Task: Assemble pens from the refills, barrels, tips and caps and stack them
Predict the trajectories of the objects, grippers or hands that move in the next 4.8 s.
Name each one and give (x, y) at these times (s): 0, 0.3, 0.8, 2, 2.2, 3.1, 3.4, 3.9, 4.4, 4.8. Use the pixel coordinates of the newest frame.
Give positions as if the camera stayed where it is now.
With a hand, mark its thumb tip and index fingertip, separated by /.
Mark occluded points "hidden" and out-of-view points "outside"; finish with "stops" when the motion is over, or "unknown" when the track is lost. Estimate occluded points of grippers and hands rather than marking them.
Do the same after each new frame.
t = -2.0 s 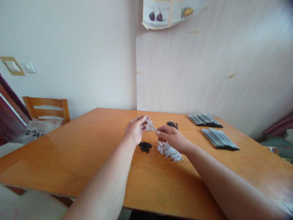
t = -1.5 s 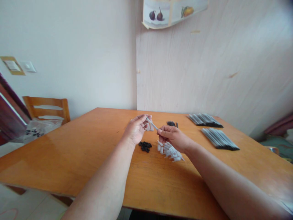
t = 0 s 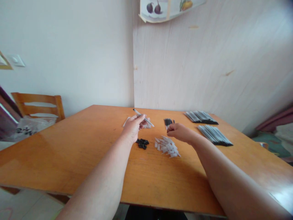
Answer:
right hand: (169, 135)/(169, 136) (173, 141)/(174, 140) (172, 141)/(171, 141) (162, 122)/(164, 125) stops

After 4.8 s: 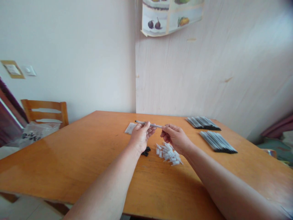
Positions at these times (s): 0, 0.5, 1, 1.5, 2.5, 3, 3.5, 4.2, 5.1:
grey pen barrel with black end: (148, 124) (147, 124) (148, 123) (157, 130) hidden hidden hidden hidden hidden
left hand: (151, 122)/(149, 124) (149, 122)/(148, 124) (154, 126)/(153, 126) (155, 132)/(157, 130) (149, 127)/(148, 120) stops
right hand: (162, 127)/(164, 133) (165, 125)/(164, 132) (165, 126)/(166, 130) (161, 131)/(164, 135) (204, 126)/(205, 130) (228, 140)/(227, 144) (226, 143)/(226, 147) (225, 144)/(225, 147) (227, 147)/(225, 151)

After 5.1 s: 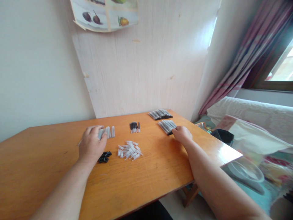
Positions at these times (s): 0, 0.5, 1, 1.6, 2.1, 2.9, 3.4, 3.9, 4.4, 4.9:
translucent pen barrel: (113, 131) (113, 131) (113, 131) (113, 131) (119, 132) (111, 135) (106, 133) (106, 134) (105, 134) (103, 135)
thin black ink refill: (139, 127) (139, 127) (139, 127) (139, 127) (139, 127) (139, 127) (139, 127) (139, 127) (139, 127) (125, 121)
left hand: (106, 133)/(104, 127) (104, 133)/(103, 128) (94, 134)/(93, 130) (91, 134)/(92, 130) (92, 134)/(93, 131) (111, 136)/(113, 133) (106, 135)/(108, 134) stops
right hand: (175, 130)/(175, 134) (173, 128)/(173, 130) (156, 130)/(157, 132) (117, 138)/(116, 137) (119, 135)/(123, 134) (113, 134)/(114, 134) (142, 128)/(142, 129) (140, 131)/(143, 131) (141, 130)/(144, 132) (133, 124)/(135, 125)

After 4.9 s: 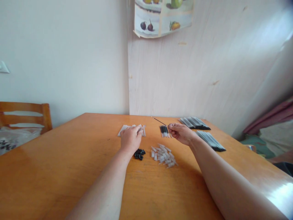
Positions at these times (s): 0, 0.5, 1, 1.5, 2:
translucent pen barrel: (138, 130) (137, 130) (138, 133) (142, 135) (142, 134)
thin black ink refill: (161, 122) (156, 127) (156, 130) (157, 131) (146, 133)
left hand: (141, 131)/(142, 130) (140, 131)/(141, 129) (140, 134)/(142, 132) (145, 136)/(146, 136) (146, 135)/(147, 135)
right hand: (170, 127)/(171, 129) (169, 131)/(169, 132) (167, 130)/(169, 132) (167, 128)/(170, 127) (161, 125)/(162, 129)

